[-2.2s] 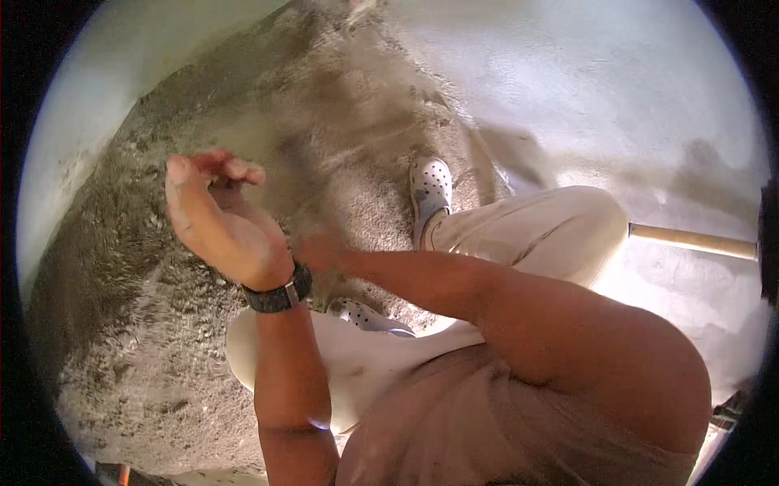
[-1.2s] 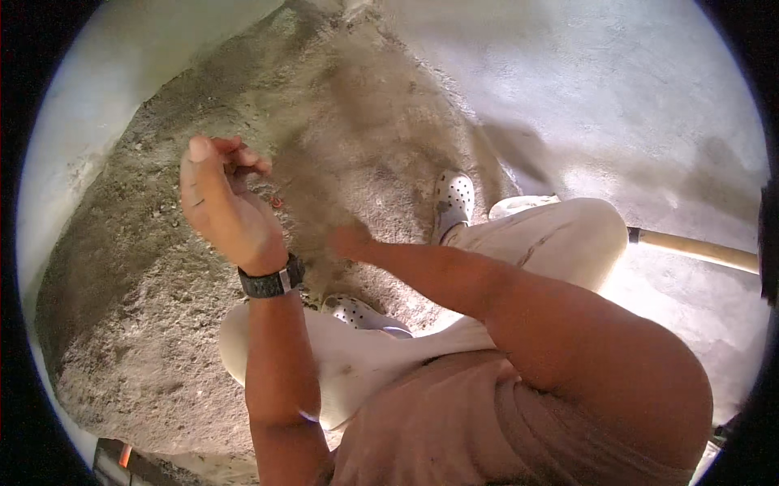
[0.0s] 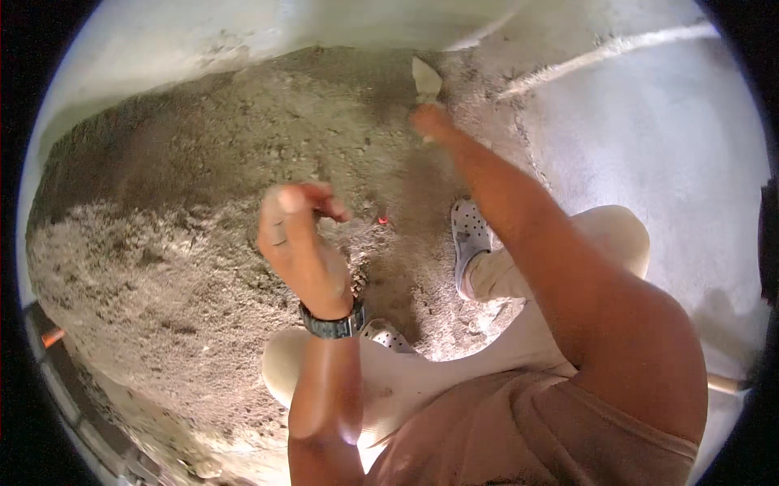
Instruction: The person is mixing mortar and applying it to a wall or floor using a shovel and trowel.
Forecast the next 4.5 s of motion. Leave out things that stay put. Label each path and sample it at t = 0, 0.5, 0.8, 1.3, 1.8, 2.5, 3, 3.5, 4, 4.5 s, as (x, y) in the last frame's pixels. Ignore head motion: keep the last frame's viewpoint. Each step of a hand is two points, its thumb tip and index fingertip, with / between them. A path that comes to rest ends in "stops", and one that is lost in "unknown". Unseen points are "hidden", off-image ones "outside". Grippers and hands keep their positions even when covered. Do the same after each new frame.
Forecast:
pointed metal hand trowel: (426, 87) (254, 130) (100, 118) (441, 121) (242, 155) (417, 76) (119, 163) (422, 79) (220, 128) (419, 115)
left hand: (278, 191)/(318, 185) (243, 210)/(276, 203) (189, 287)/(215, 247) (180, 289)/(214, 251) (175, 333)/(202, 271) (185, 319)/(223, 254) (182, 359)/(209, 283) (180, 347)/(210, 272) (197, 372)/(225, 290) (206, 363)/(250, 275)
right hand: (418, 117)/(422, 115) (267, 153)/(278, 158) (121, 167)/(130, 158) (432, 148)/(434, 153) (248, 216)/(248, 215) (380, 121)/(384, 125) (138, 205)/(129, 195) (404, 120)/(408, 116) (222, 164)/(222, 166) (369, 174)/(369, 172)

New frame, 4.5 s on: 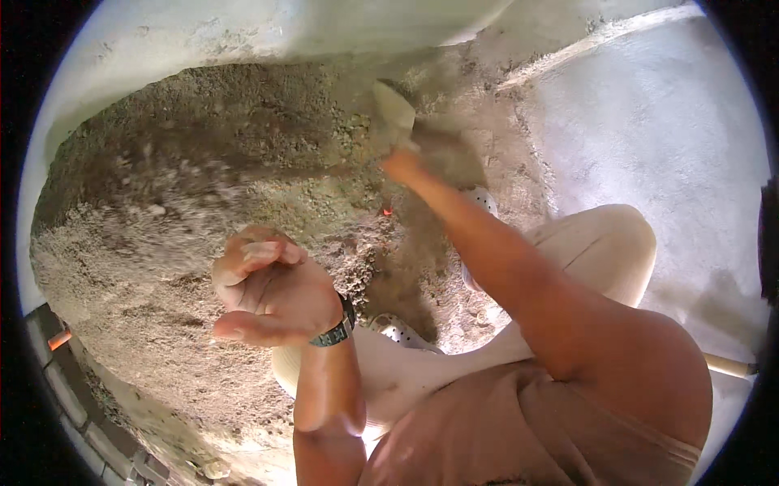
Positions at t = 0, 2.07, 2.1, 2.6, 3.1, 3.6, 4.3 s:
pointed metal hand trowel: (394, 119) (373, 169) (365, 171) (178, 205) (381, 132) (173, 275) (569, 243)
left hand: (210, 376)/(239, 292) (206, 427)/(214, 342) (202, 416)/(219, 332) (206, 411)/(211, 318) (206, 437)/(215, 348) outside/(258, 438) outside/(510, 477)
right hand: (353, 183)/(353, 182) (351, 215)/(356, 219) (343, 221)/(346, 224) (230, 246)/(227, 234) (365, 175)/(370, 178) (254, 318)/(238, 291) (562, 283)/(558, 276)

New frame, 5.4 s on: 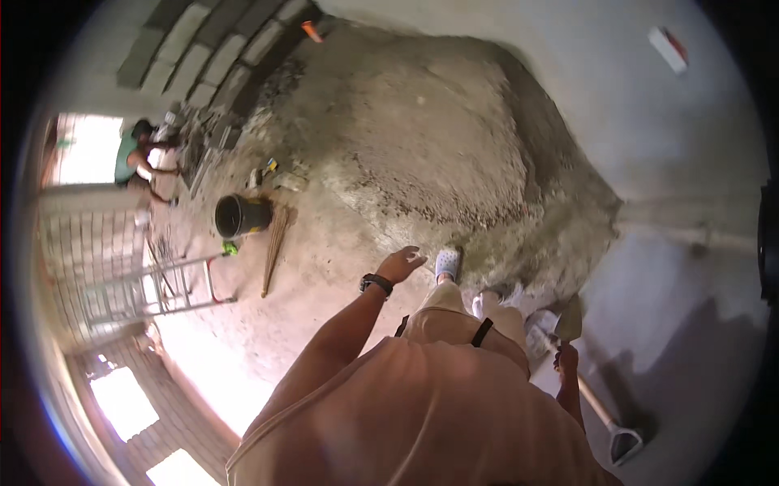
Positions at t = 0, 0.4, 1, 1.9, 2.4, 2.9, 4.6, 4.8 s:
pointed metal hand trowel: (568, 326) (597, 270) (578, 300) (572, 324) (579, 331) (593, 332) hidden hidden
left hand: (424, 257)/(415, 247) (344, 252)/(341, 251) (355, 262)/(353, 262) (373, 260)/(369, 258) (382, 267)/(379, 264) (402, 308)/(395, 306) (390, 286)/(386, 280) (422, 260)/(419, 255)
right hand: (565, 334)/(560, 347) (591, 285)/(587, 299) (577, 310)/(572, 325) (570, 330)/(563, 342) (574, 338)/(567, 349) (590, 342)/(582, 352) (647, 417)/(656, 418) (622, 470)/(632, 467)

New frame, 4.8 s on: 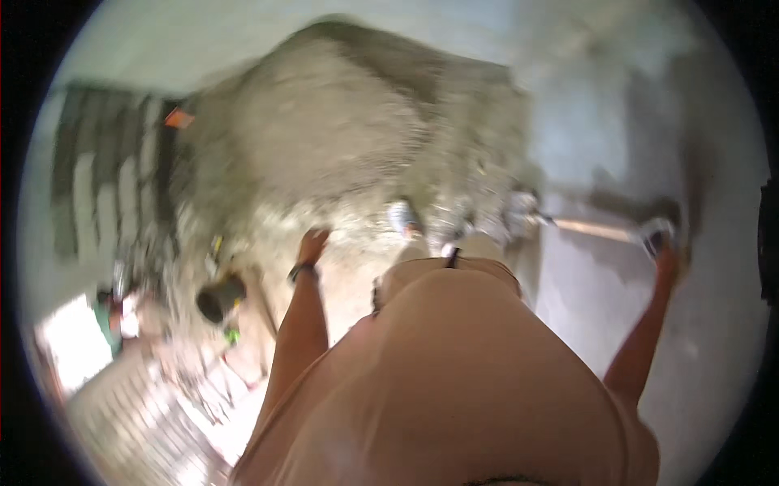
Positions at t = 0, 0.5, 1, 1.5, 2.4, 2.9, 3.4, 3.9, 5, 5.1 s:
wooden-shaft shovel with D-grip: (590, 228) (577, 243) (329, 402) (136, 398) (134, 238) (123, 201) (177, 154) (179, 158) (169, 188) (165, 191)
left hand: (352, 217)/(351, 217) (342, 294)/(333, 292) (319, 339)/(319, 336) (277, 357)/(282, 356) (157, 261)/(160, 262) (135, 210)/(137, 213) (210, 155)/(213, 156) (200, 162)/(202, 162) (183, 186)/(185, 188) (180, 187)/(183, 190)
right hand: (682, 265)/(689, 256) (652, 230)/(656, 228) (424, 263)/(429, 259) (149, 359)/(159, 332) (150, 131)/(154, 150) (144, 145)/(147, 151) (178, 128)/(175, 139) (190, 135)/(189, 141) (199, 166)/(195, 176) (198, 162)/(194, 172)

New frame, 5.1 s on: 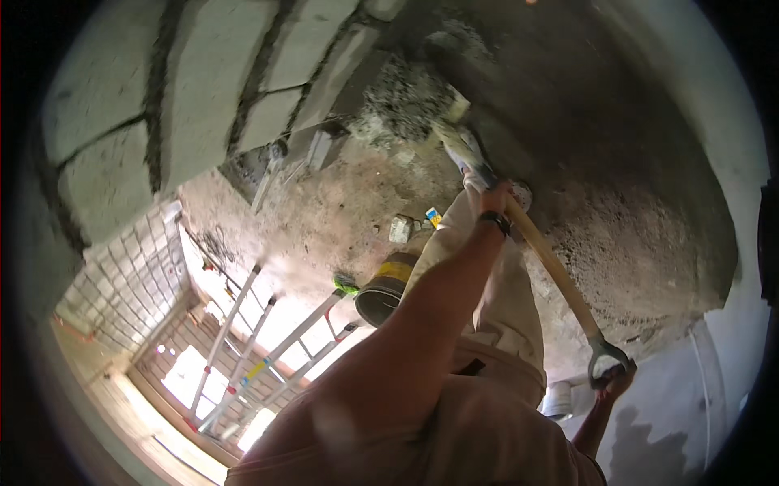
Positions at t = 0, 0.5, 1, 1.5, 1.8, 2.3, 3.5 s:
wooden-shaft shovel with D-grip: (514, 213) (475, 256) (313, 219) (292, 240) (351, 243) (548, 274) (452, 256)
left hand: (508, 177)/(509, 186) (459, 225)/(463, 229) (299, 196)/(301, 200) (273, 228)/(286, 228) (294, 212)/(305, 220) (554, 245)/(552, 250) (444, 226)/(448, 231)
right hand: (635, 357)/(623, 367) (636, 361)/(625, 369) (415, 231)/(407, 247) (412, 230)/(410, 240) (526, 237)/(525, 247) (613, 443)/(600, 444) (605, 373)/(594, 381)

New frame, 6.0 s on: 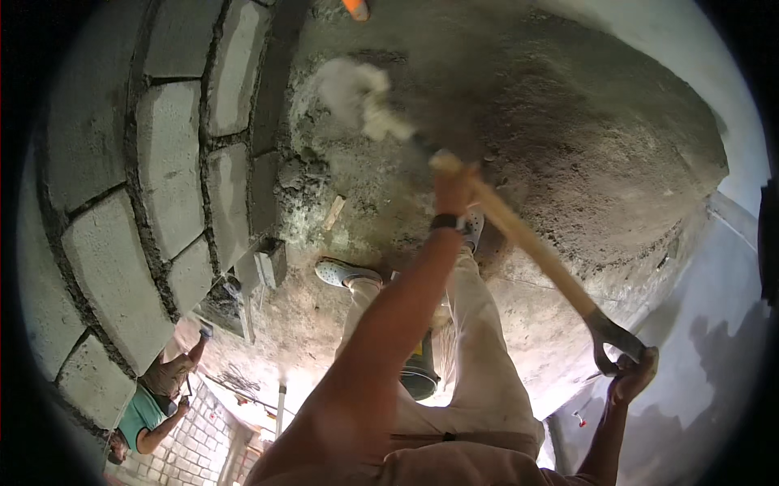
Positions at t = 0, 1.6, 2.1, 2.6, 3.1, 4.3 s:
wooden-shaft shovel with D-grip: (487, 200) (406, 222) (411, 266) (365, 349) (277, 373) (467, 305)
left hand: (471, 161)/(469, 163) (370, 196)/(373, 202) (398, 240)/(402, 242) (342, 327)/(346, 327) (252, 362)/(255, 366) (429, 262)/(440, 267)
right hand: (648, 343)/(638, 354) (582, 269)/(581, 282) (611, 310)/(606, 320) (590, 359)/(585, 374) (387, 324)/(395, 335) (666, 347)/(662, 368)

